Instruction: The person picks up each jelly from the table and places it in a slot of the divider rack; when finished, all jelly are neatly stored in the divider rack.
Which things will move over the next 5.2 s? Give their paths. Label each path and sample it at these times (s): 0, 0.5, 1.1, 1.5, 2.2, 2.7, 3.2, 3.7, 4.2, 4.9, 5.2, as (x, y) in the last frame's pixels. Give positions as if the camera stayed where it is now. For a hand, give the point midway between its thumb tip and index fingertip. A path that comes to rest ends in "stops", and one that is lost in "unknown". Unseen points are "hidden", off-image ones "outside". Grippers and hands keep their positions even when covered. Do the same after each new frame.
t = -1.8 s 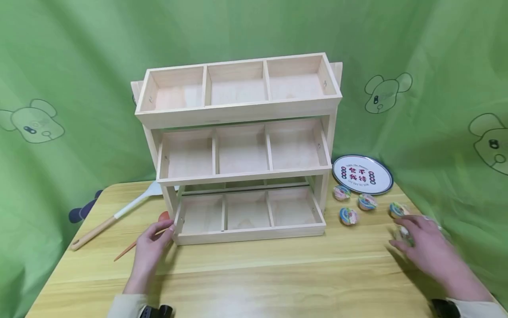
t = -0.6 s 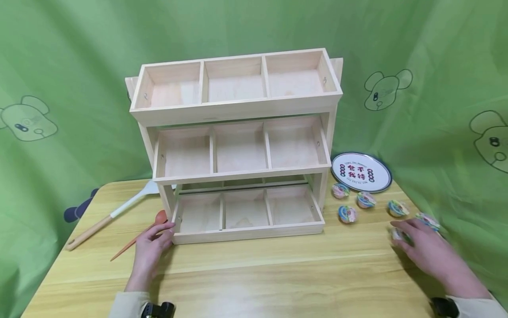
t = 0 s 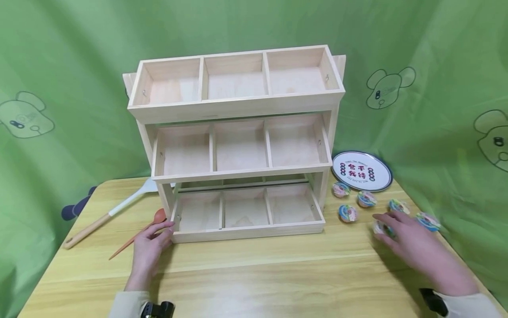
jelly cup with colorful lid: (383, 230) (353, 217) (310, 212) (286, 211) (251, 210) (233, 209) (216, 207) (199, 208) (192, 212) (188, 218) (190, 217)
right hand: (384, 225) (353, 214) (314, 209) (289, 211) (255, 211) (239, 211) (224, 207) (207, 208) (203, 212) (198, 219) (199, 216)

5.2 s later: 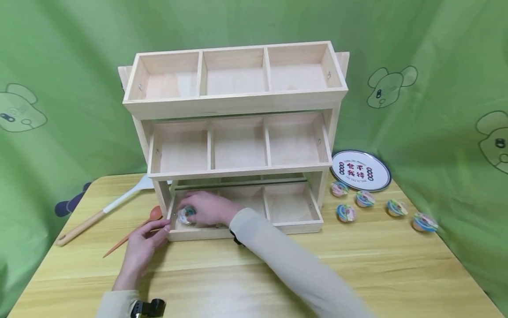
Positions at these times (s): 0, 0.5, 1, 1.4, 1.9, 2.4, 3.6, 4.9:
jelly cup with colorful lid: (345, 213) (345, 213) (345, 213) (345, 213) (345, 213) (345, 213) (345, 213) (333, 209)
right hand: (196, 214) (221, 207) (256, 206) (288, 204) (316, 205) (341, 206) (350, 211) (338, 209)

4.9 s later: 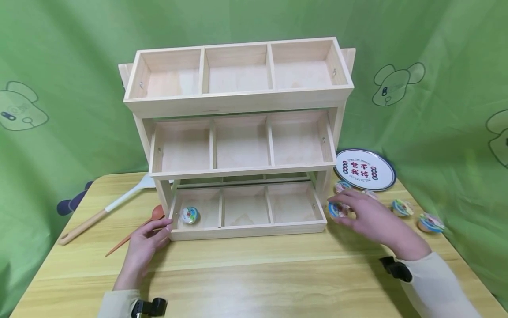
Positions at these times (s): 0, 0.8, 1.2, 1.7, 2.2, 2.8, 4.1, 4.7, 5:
jelly cup with colorful lid: (337, 209) (313, 207) (297, 207) (283, 206) (262, 209) (240, 209) (206, 212) stops
right hand: (342, 210) (319, 207) (303, 207) (289, 207) (267, 209) (246, 211) (214, 213) (215, 214) (221, 210)

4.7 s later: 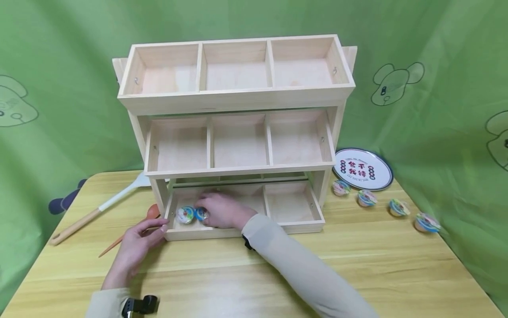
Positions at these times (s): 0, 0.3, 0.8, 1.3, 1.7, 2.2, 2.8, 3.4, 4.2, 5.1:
right hand: (212, 214) (218, 209) (235, 210) (255, 209) (270, 206) (286, 207) (311, 206) (348, 201) (365, 195) (368, 196)

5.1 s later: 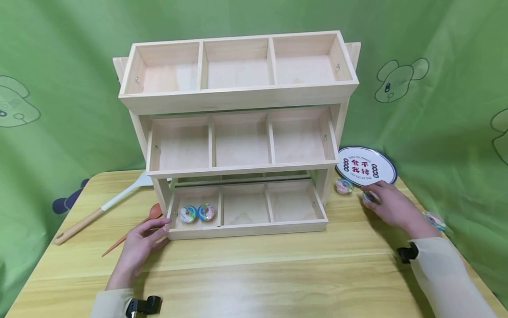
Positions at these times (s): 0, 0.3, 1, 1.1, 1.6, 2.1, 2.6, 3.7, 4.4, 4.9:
jelly cup with colorful lid: (370, 197) (369, 198) (365, 197) (362, 196) (351, 199) (334, 204) (317, 206) (284, 205) (253, 203) (239, 207)
right hand: (372, 195) (371, 196) (367, 194) (365, 194) (351, 197) (335, 202) (319, 205) (288, 205) (257, 203) (245, 205)

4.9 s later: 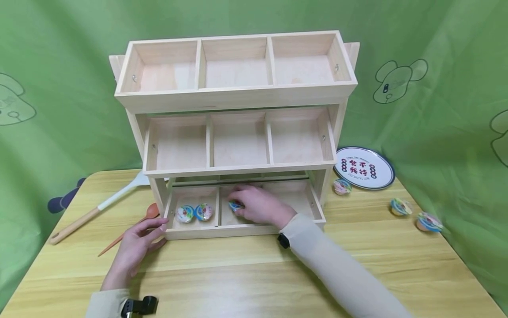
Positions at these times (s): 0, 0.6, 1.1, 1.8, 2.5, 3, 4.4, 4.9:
jelly cup with colorful lid: (237, 207) (229, 213) stops
right hand: (243, 206) (236, 214) (236, 214) (246, 214) (271, 210) (292, 210) (351, 195) (350, 186)

